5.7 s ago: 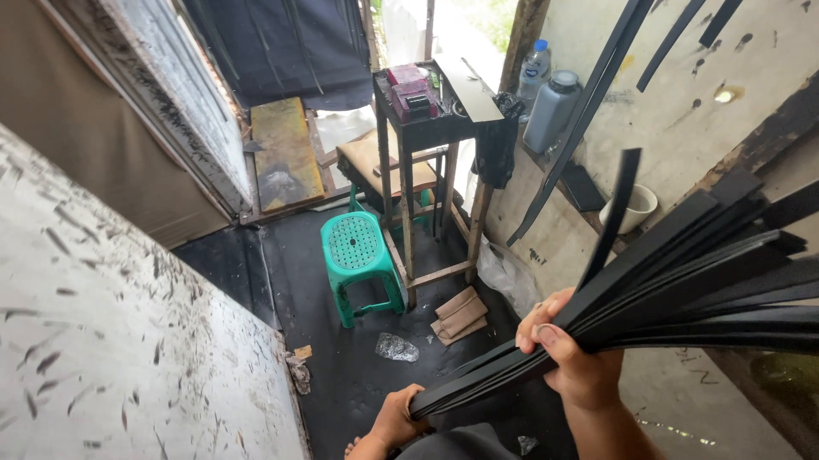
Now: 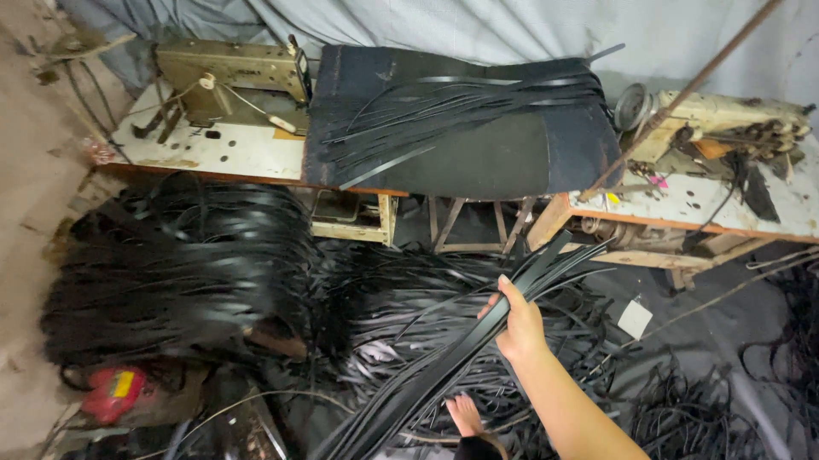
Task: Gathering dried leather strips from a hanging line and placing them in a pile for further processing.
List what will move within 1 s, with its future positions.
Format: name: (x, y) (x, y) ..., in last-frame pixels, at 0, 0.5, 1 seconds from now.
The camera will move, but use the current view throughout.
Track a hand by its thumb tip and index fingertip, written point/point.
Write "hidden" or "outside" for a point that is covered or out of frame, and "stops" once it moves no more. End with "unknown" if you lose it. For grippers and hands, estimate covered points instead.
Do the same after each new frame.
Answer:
bundle of black leather strips: (454, 348) (433, 121) (445, 112)
right hand: (499, 279)/(500, 292) (596, 1)/(582, 22) (500, 117)/(496, 115)

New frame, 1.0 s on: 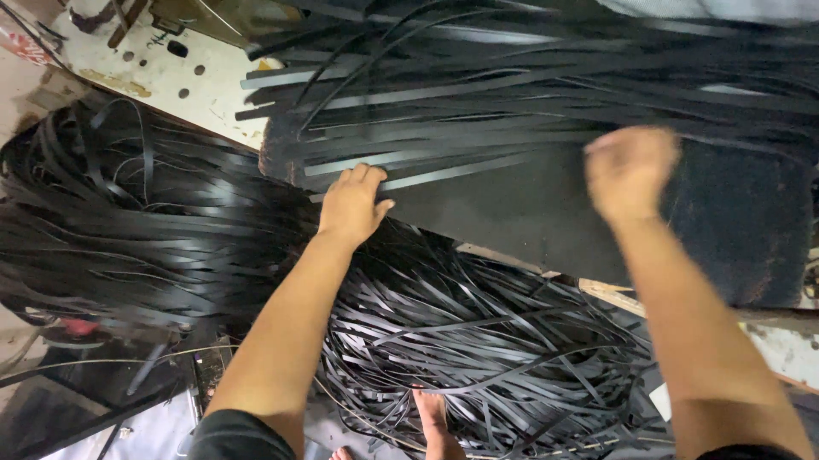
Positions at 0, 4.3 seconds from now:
left hand: (388, 203)/(383, 179) outside
right hand: (606, 149)/(599, 145) outside

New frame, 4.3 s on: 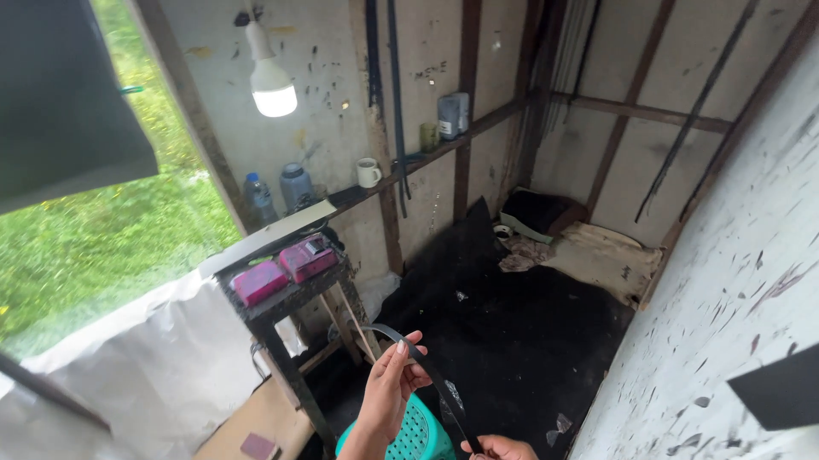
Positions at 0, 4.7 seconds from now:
left hand: (406, 345)/(423, 337) (506, 46)/(499, 43)
right hand: (465, 446)/(458, 434) (587, 116)/(584, 117)

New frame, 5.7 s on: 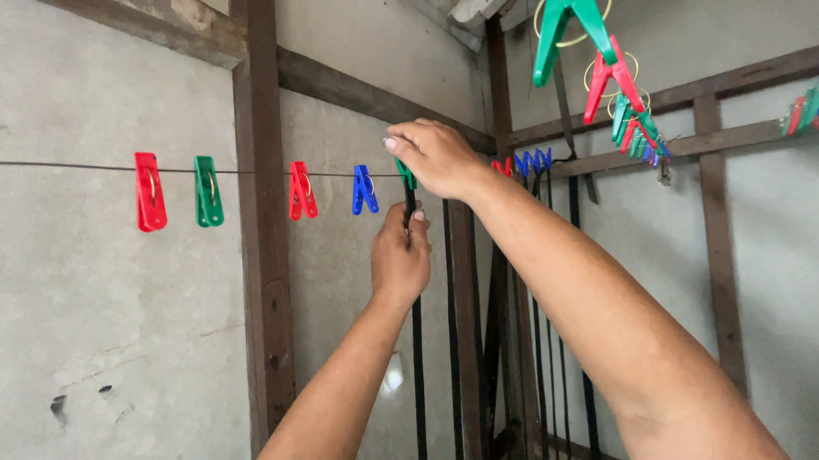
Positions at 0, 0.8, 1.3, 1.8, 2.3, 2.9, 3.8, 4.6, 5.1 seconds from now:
bunch of long black leather strips: (417, 319) (452, 308) (451, 313) (456, 301) (468, 289) (495, 267) (520, 259) (532, 249) (536, 246)
left hand: (417, 215)/(417, 208) (469, 203)/(440, 205) (446, 217)/(451, 218) (480, 209)/(457, 207) (468, 206)/(474, 215) (493, 195)/(498, 200) (545, 195)/(524, 197) (547, 189)/(534, 193) (543, 190)/(542, 195)
right hand: (390, 141)/(388, 137) (442, 103)/(433, 118) (420, 142)/(417, 157) (453, 148)/(448, 158) (487, 117)/(471, 121) (505, 127)/(489, 127) (522, 141)/(513, 141) (536, 125)/(525, 113) (530, 132)/(526, 137)

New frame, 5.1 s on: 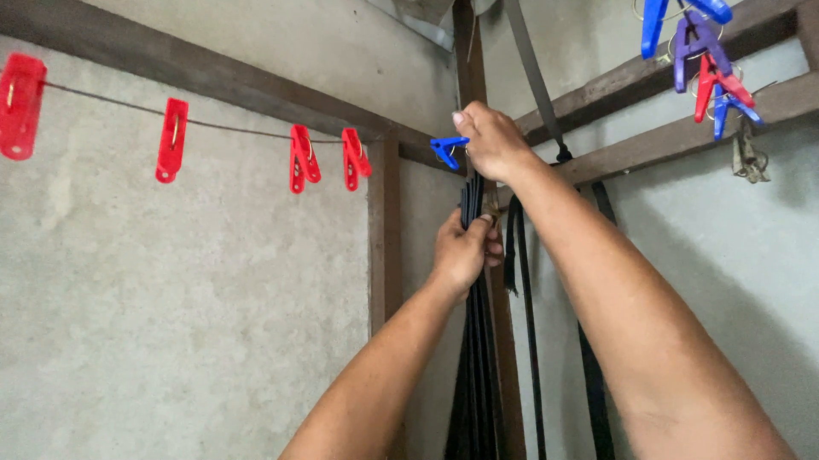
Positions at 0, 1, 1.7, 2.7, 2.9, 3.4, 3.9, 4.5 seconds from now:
bunch of long black leather strips: (477, 319) (518, 314) (523, 360) (581, 443) outside hidden hidden hidden
left hand: (486, 216)/(489, 225) (518, 211)/(515, 216) (536, 244)/(537, 254) (613, 297)/(624, 307) (666, 351)/(689, 360) unknown
right hand: (458, 117)/(460, 130) (500, 122)/(494, 139) (519, 211)/(516, 201) (575, 291)/(578, 268) (619, 332)/(613, 306) outside unknown

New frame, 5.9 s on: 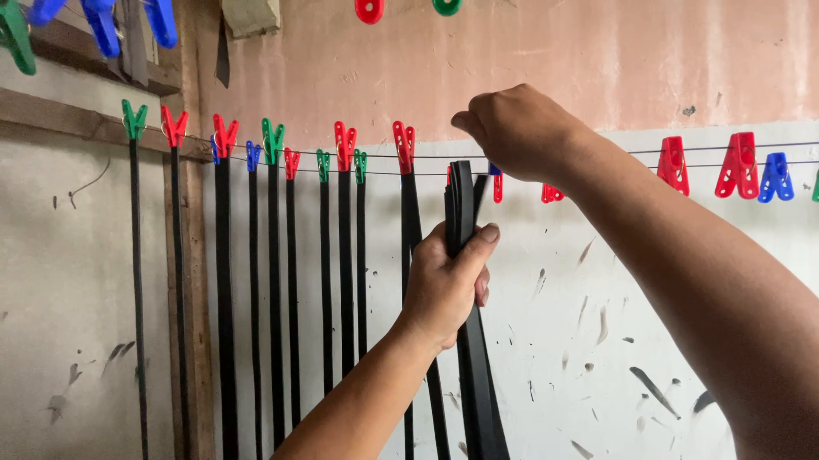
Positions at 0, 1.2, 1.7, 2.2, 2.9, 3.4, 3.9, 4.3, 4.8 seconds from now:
bunch of long black leather strips: (471, 326) (337, 312) (327, 306) (272, 295) (220, 289) (198, 301) (164, 287) (122, 280) (118, 272)
red clothespin: (404, 147) (336, 134) (342, 129) (395, 144) (395, 144) hidden hidden hidden hidden
left hand: (494, 231)/(487, 247) (340, 205)/(336, 210) (337, 211)/(339, 222) (275, 187)/(276, 192) (222, 186)/(231, 186) (197, 206)/(200, 212) (158, 182)/(160, 179) (119, 188)/(124, 186) (115, 185)/(114, 178)
right hand: (471, 119)/(485, 131) (325, 107)/(342, 116) (318, 113)/(334, 108) (263, 106)/(279, 115) (221, 105)/(226, 108) (198, 101)/(210, 81) (166, 106)/(170, 103) (137, 95)/(141, 78) (116, 89)/(135, 105)

